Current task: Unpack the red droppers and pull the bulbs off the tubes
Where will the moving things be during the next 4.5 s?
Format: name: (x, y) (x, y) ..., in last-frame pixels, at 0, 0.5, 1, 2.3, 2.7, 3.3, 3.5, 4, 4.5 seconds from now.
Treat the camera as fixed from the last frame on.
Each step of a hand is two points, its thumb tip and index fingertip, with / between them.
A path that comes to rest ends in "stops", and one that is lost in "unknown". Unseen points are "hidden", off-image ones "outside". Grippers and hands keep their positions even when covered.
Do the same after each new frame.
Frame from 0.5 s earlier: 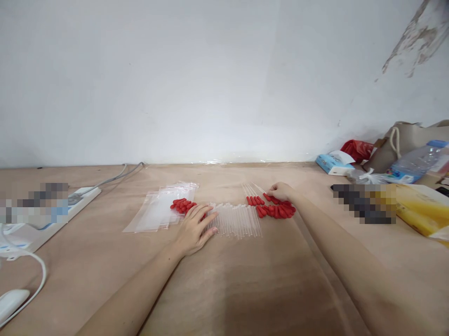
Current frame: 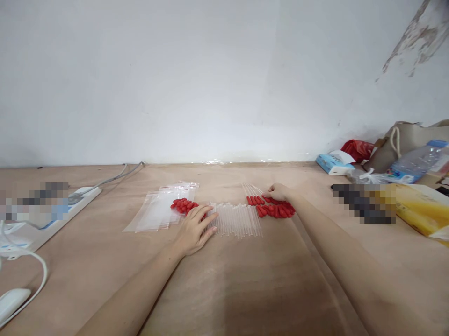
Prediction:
red rubber dropper bulb: (267, 199) (251, 198) (246, 244) (278, 187) hidden hidden hidden hidden hidden
clear dropper tube: (258, 189) (244, 191) (233, 241) (212, 218) hidden hidden hidden hidden hidden
red rubber dropper bulb: (260, 201) (260, 201) (260, 201) (260, 201) (260, 201) (262, 198) (263, 197) (255, 229) (244, 243)
clear dropper tube: (253, 189) (253, 189) (253, 189) (253, 189) (253, 189) (253, 181) (253, 178) (237, 224) (230, 242)
left hand: (214, 228)/(219, 215) (217, 226)/(221, 211) (231, 242)/(232, 238) (209, 218)/(218, 205) (216, 226)/(223, 224) (226, 243)/(227, 215) (223, 240)/(225, 216) (225, 239)/(222, 208) (226, 240)/(230, 240)
right hand: (262, 196)/(269, 199) (254, 203)/(256, 207) (244, 244)/(242, 241) (279, 190)/(276, 188) (272, 198)/(274, 199) unknown

